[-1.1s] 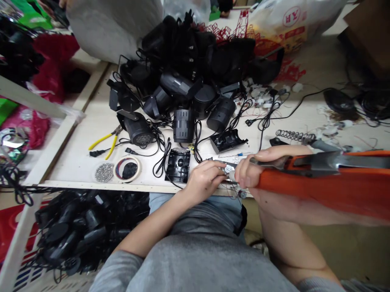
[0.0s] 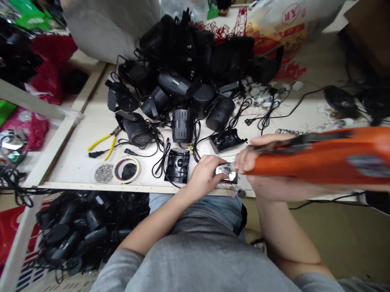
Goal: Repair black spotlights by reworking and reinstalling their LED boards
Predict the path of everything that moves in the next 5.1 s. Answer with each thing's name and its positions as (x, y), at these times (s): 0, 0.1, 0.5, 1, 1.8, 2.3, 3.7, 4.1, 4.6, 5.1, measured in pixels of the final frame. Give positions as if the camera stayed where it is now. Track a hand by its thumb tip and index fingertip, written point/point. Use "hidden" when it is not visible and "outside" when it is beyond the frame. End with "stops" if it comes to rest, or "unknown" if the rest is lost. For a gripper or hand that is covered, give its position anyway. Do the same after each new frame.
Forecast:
orange electric screwdriver: (323, 158) (321, 158) (313, 156) (304, 151) (301, 152) (303, 154) (323, 162) (314, 160) (300, 153) (337, 155)
white LED board: (226, 172) (227, 171) (229, 172) (223, 166) (207, 167) (209, 166) (229, 171) (228, 171) (228, 170) (226, 168)
small round silver motor: (241, 194) (241, 194) (241, 194) (241, 194) (218, 194) (218, 194) (219, 193) (220, 193) hidden hidden
left hand: (226, 173)/(226, 164) (227, 174)/(229, 163) (228, 173)/(228, 166) (224, 167)/(224, 160) (208, 165)/(207, 157) (210, 164)/(209, 156) (226, 172)/(235, 164) (229, 174)/(235, 165) (234, 171)/(233, 164) (231, 172)/(230, 165)

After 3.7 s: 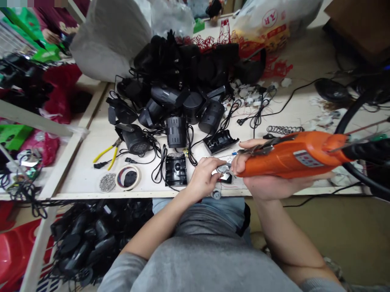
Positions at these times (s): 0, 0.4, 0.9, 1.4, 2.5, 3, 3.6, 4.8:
orange electric screwdriver: (291, 157) (283, 155) (271, 149) (291, 149) (258, 143) (248, 142) (238, 132) (219, 130)
left hand: (220, 173)/(228, 165) (223, 175)/(229, 165) (229, 172)/(227, 165) (226, 173)/(224, 166) (221, 174)/(214, 177) (220, 173)/(216, 179) (221, 174)/(215, 180) (225, 186)/(231, 181)
right hand: (351, 172)/(244, 148) (315, 164)/(243, 147) (299, 159)/(235, 148) (328, 160)/(252, 136) (284, 155)/(220, 141) (272, 147)/(212, 143) (271, 128)/(208, 136) (248, 121)/(195, 137)

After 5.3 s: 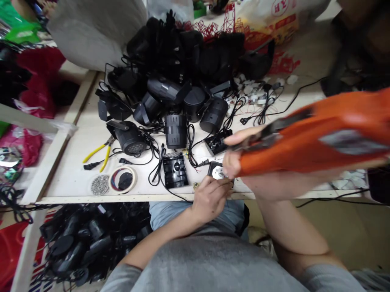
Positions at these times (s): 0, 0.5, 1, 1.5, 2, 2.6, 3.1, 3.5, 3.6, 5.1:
orange electric screwdriver: hidden hidden hidden (336, 165) (298, 148) (301, 149) (287, 147) (314, 156) (318, 159) hidden
white LED board: (219, 173) (223, 176) (223, 176) (224, 175) (223, 175) (224, 175) (224, 175) (224, 174) (226, 174) (206, 171)
small round silver motor: hidden (228, 189) (230, 188) hidden hidden hidden hidden hidden hidden (215, 201)
left hand: (228, 190)/(234, 187) (229, 191)/(229, 191) (231, 191)/(232, 192) (229, 179)/(228, 164) (230, 179)/(227, 168) (229, 179)/(228, 170) (229, 179)/(228, 169) (230, 178)/(227, 166) (230, 176)/(227, 168) (205, 171)/(206, 160)

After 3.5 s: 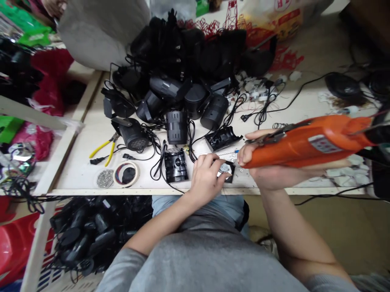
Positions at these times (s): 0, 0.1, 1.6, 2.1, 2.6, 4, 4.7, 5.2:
orange electric screwdriver: (305, 144) (306, 145) hidden (329, 104) stops
white LED board: (224, 170) (226, 170) (206, 165) (219, 163) (223, 168) stops
soldering iron: (345, 144) (345, 144) (345, 144) (345, 144) (345, 144) (315, 267) (256, 245) (259, 247)
left hand: (230, 173)/(227, 162) (230, 171)/(227, 163) (205, 165)/(206, 155) (216, 168)/(215, 158) (217, 182)/(216, 180) stops
right hand: (355, 171)/(259, 140) (343, 166)/(249, 140) unknown

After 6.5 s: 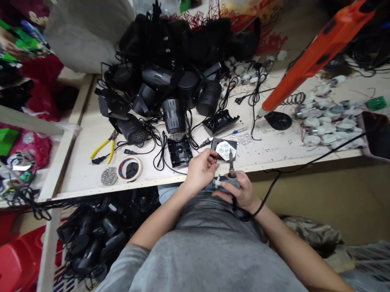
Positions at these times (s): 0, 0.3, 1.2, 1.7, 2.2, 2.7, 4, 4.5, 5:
soldering iron: (234, 191) (229, 194) (296, 173) (253, 168) (243, 163) (244, 168) (271, 214) (262, 206) (261, 206)
left hand: (216, 165)/(218, 158) (216, 165)/(217, 157) (221, 156)/(214, 153) (226, 158)/(219, 155) (222, 159)/(223, 158) (223, 157)/(218, 159) (219, 156)/(221, 160) stops
right hand: (217, 188)/(222, 184) (219, 184)/(216, 186) (274, 154)/(282, 152) (233, 159)/(238, 154) (227, 155)/(230, 149) (227, 157)/(232, 152) (249, 192)/(240, 184) (243, 187)/(236, 179) (242, 186)/(235, 178)

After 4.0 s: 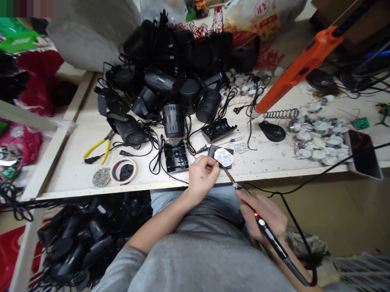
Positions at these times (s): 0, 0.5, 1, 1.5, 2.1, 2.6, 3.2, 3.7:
soldering iron: (263, 225) (255, 218) (254, 218) (265, 227) (266, 226) (263, 223) (261, 221) (256, 215)
right hand: (243, 202)/(235, 193) (237, 196)/(231, 188) (237, 195)/(230, 187) (246, 203)/(239, 192) (246, 202)/(239, 190) (244, 200)/(236, 190) (240, 198)/(233, 190) (237, 195)/(230, 187)

